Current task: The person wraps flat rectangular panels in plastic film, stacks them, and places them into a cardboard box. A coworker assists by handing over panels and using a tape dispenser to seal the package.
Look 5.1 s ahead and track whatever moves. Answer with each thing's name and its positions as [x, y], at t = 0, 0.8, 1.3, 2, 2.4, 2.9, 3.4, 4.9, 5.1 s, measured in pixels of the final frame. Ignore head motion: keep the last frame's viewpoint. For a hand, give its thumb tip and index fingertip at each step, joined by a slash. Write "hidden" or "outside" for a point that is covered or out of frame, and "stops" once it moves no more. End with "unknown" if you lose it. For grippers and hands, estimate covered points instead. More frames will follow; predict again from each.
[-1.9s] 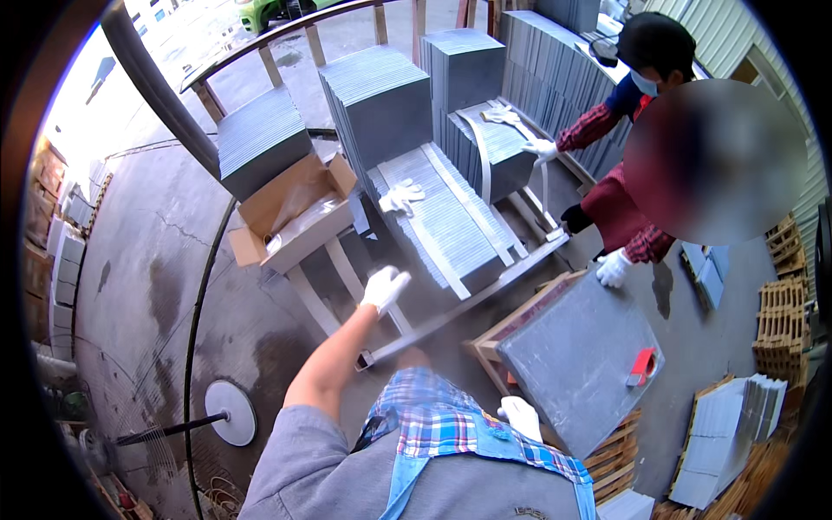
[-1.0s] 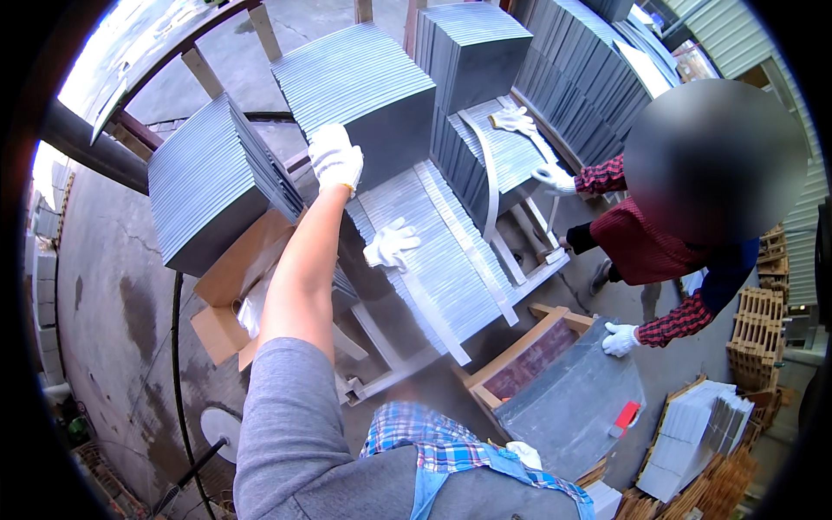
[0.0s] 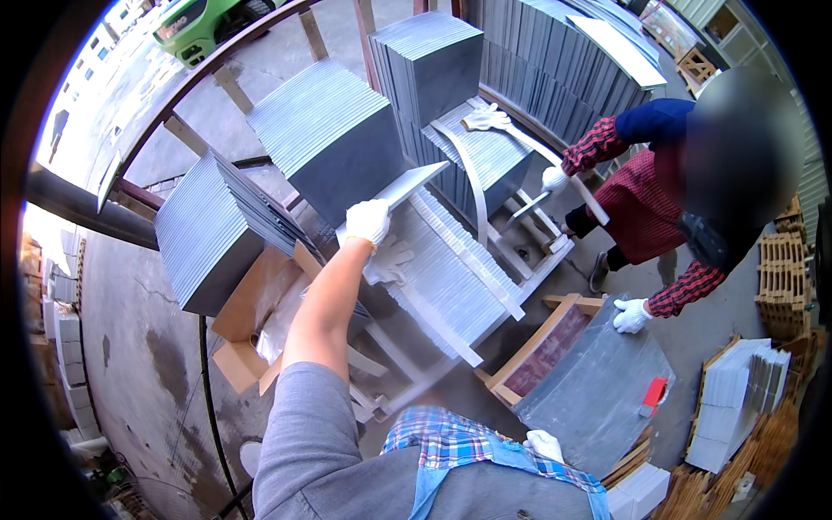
gray square panel: [397, 198] [440, 311] [485, 385] [534, 399] [531, 402] [537, 411] [552, 409] stops
left hand: [389, 215]/[381, 212] [427, 329]/[424, 324] [466, 390]/[463, 387] [509, 370]/[492, 373] [489, 375]/[482, 383] [506, 390]/[498, 399] [524, 390]/[516, 398] [473, 424]/[468, 434] [469, 428]/[454, 432]
right hand: [531, 436]/[527, 436] [513, 356]/[498, 355] [549, 414]/[537, 413] [592, 431]/[577, 427] [590, 429]/[575, 421] [583, 436]/[572, 432] [584, 434]/[578, 434] [560, 435]/[575, 418] [586, 425]/[601, 415]

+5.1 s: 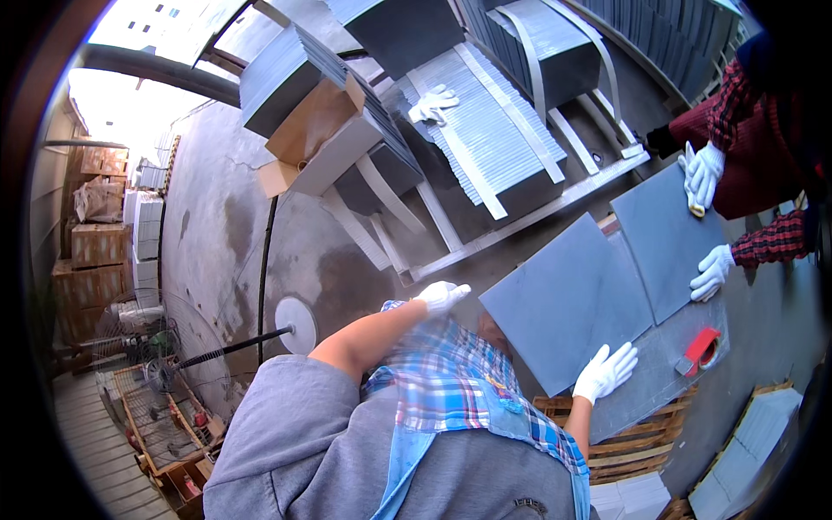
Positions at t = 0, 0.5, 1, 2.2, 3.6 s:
open cardboard box: [318, 136] [318, 136] [328, 144] [378, 86] [424, 68]
left hand: [469, 288]/[457, 296] [326, 165]/[323, 170] [352, 162]/[337, 153] [406, 108]/[399, 105] [489, 291]/[484, 303]
right hand: [606, 348]/[629, 345] [545, 323]/[569, 312] [507, 318]/[529, 303] [495, 321]/[512, 317] [603, 289]/[632, 286]

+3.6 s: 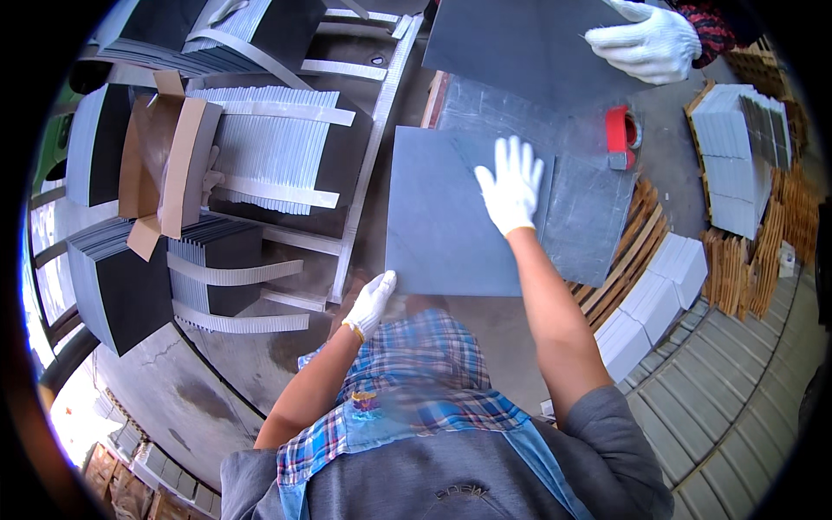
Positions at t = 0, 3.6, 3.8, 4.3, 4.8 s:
gray square panel: [467, 212] [493, 183] stops
clear plastic sheet: hidden [381, 202] [394, 255] [420, 277] [435, 307]
left hand: [390, 272]/[399, 280] [376, 224]/[359, 207] [387, 229]/[406, 175] [404, 274]/[405, 231] [391, 306]/[391, 303]
right hand: [481, 168]/[504, 140] [426, 230]/[424, 225] [446, 263]/[446, 255] [475, 280]/[473, 272] [485, 313]/[484, 309]

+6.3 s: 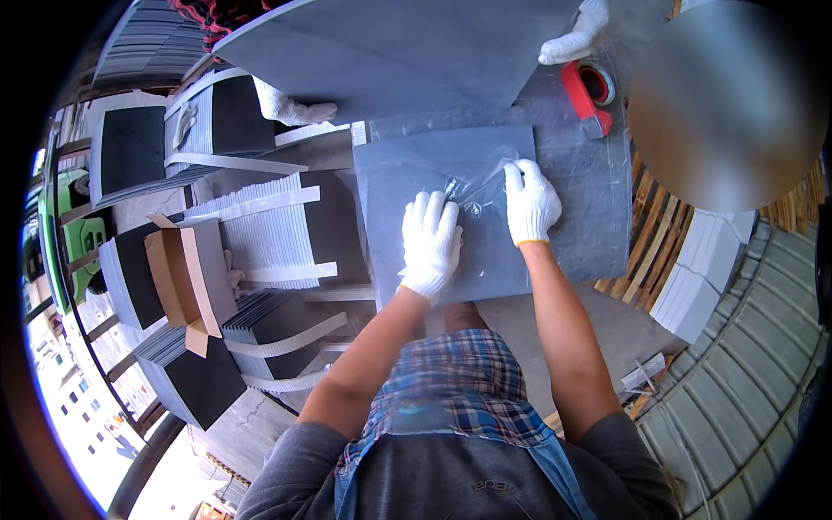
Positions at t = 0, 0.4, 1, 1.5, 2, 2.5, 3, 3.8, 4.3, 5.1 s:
clear plastic sheet: [451, 216] [452, 213] [452, 219] [456, 240] [465, 264] [467, 264] [484, 251] [470, 270] hidden hidden
left hand: [458, 233]/[456, 206] [473, 220]/[451, 178] [476, 218]/[451, 174] [478, 216]/[452, 179] [480, 211]/[459, 188] [484, 215]/[469, 195] [481, 207]/[470, 186] [439, 279]/[413, 248] [397, 308]/[377, 300] [351, 304]/[346, 303]
right hand: [511, 166]/[518, 168] [555, 152]/[578, 141] [510, 151]/[521, 127] [543, 230]/[563, 213] [538, 238]/[542, 235] [513, 246]/[517, 240] [532, 237]/[539, 222] [536, 251]/[563, 228] [568, 274]/[581, 258] [484, 314]/[486, 303]

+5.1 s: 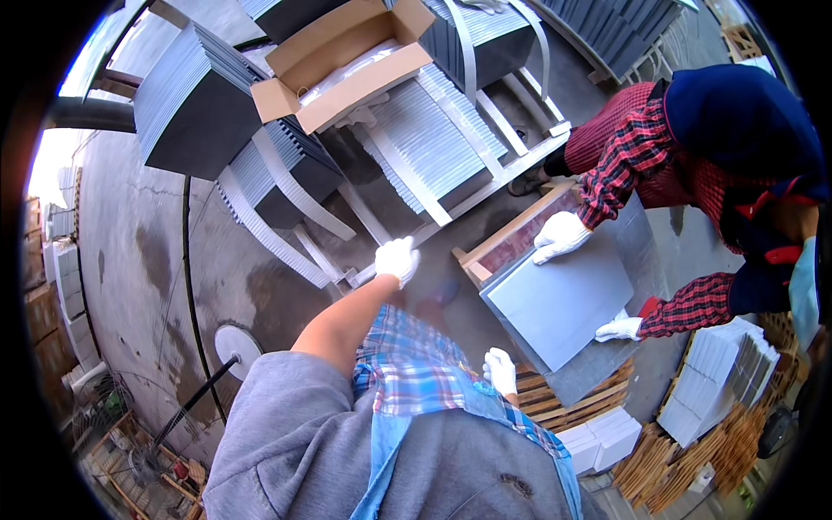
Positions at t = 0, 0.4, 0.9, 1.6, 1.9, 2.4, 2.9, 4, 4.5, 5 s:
gray square panel: [465, 199] [465, 199] [464, 194] [478, 195] [481, 203] [467, 214] [416, 244] [560, 293] [566, 300] [566, 299]
left hand: [417, 252]/[409, 245] [455, 210]/[448, 203] [448, 205]/[447, 200] [462, 217]/[462, 215] [471, 218]/[468, 217] [449, 240]/[435, 235] [347, 254]/[338, 249] [529, 260]/[494, 244] stops
right hand: [487, 355]/[488, 349] [478, 375]/[479, 371] [479, 376]/[481, 371] [488, 371]/[488, 367] [479, 377]/[479, 373] [472, 375]/[471, 372] [444, 264]/[427, 261] [589, 336]/[579, 335] [592, 337]/[592, 337] [583, 249]/[605, 246]

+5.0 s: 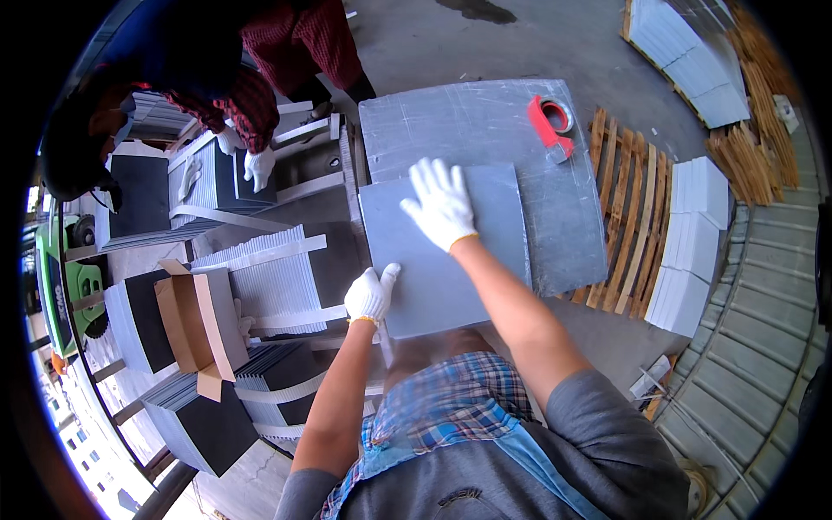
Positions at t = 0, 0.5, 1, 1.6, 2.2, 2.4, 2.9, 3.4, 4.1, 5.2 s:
clear plastic sheet: hidden hidden hidden [209, 314] [198, 326] [179, 332] [196, 311] [203, 300] [230, 319] [359, 279]
left hand: [395, 265]/[375, 281] [400, 260]/[381, 279] [334, 289]/[346, 293] [213, 328]/[209, 334] [195, 339]/[200, 343] [198, 342]/[199, 348] [244, 341]/[241, 346] [227, 339]/[233, 336] [210, 346]/[209, 344] [325, 279]/[361, 296]
right hand: [405, 201]/[418, 167] [501, 288]/[526, 264] [392, 327]/[385, 297] [401, 366]/[387, 347] [344, 346]/[345, 334] [295, 333]/[297, 325] [218, 312]/[224, 309] [219, 312]/[222, 311] [288, 303]/[292, 302] [353, 326]/[359, 326]

